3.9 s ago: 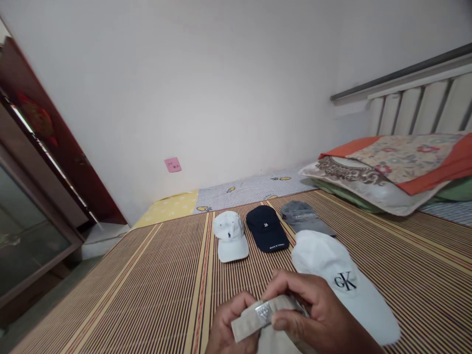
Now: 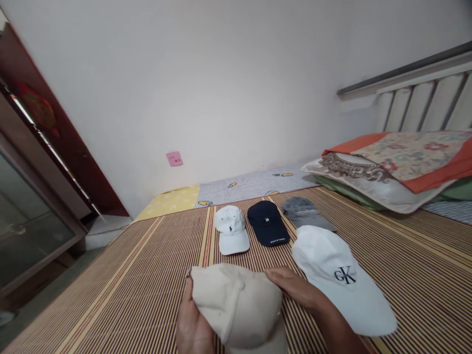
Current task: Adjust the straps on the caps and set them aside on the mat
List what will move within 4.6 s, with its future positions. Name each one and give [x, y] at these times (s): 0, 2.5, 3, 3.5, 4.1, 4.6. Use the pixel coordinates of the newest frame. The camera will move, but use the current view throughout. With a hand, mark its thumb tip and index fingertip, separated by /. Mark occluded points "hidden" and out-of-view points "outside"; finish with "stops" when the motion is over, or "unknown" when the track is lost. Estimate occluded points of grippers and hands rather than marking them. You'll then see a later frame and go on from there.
beige baseball cap: [239, 307] [122, 269] [128, 281] [137, 303] stops
white CK baseball cap: [341, 275] [341, 275] [341, 275] [341, 275] [341, 275] [332, 276]
left hand: [198, 276]/[207, 270] [144, 297]/[134, 292] unknown
right hand: [265, 270]/[267, 288] [304, 239]/[302, 234] [354, 232]/[352, 232] [413, 237]/[416, 238] [383, 241]/[373, 233] [351, 233]/[340, 231]

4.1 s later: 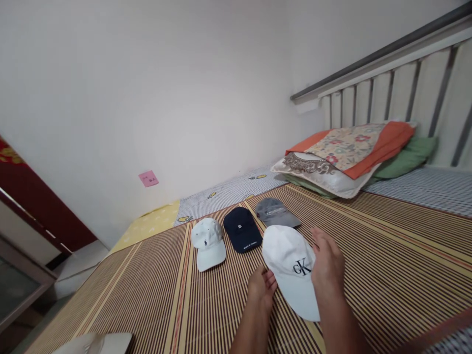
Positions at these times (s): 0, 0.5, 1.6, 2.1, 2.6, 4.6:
white CK baseball cap: [294, 267] [277, 278] [148, 346] [150, 349] [152, 351] [167, 340]
left hand: [262, 261]/[269, 264] [250, 259]/[252, 253] unknown
right hand: [318, 234]/[315, 228] [296, 232]/[290, 230] [227, 291]/[225, 281] [215, 310]/[214, 310] [213, 307]/[211, 306] [226, 306]/[219, 289]

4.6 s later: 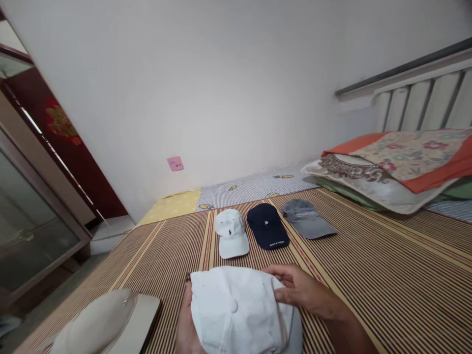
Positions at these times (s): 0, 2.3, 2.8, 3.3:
white CK baseball cap: [243, 311] hidden [99, 318] [99, 318]
right hand: [273, 294]/[258, 276] [297, 240]/[295, 240] [366, 235]/[370, 221] [321, 231]/[316, 231]

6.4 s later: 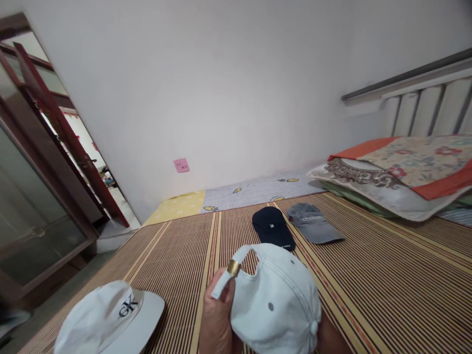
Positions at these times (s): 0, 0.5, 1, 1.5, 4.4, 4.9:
pale blue polo cap: [273, 297] [262, 307] [269, 313] [274, 316] [276, 273] [225, 271]
left hand: [234, 274]/[233, 271] [236, 283]/[239, 283] unknown

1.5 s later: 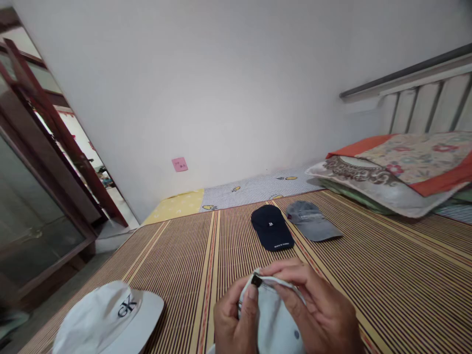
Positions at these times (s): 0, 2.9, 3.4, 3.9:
pale blue polo cap: [273, 317] [273, 271] [228, 270] [177, 269]
left hand: [257, 283]/[263, 279] [258, 284]/[251, 265] unknown
right hand: [279, 283]/[271, 282] [312, 240]/[311, 234] [312, 240]/[307, 239] [323, 237]/[319, 238]

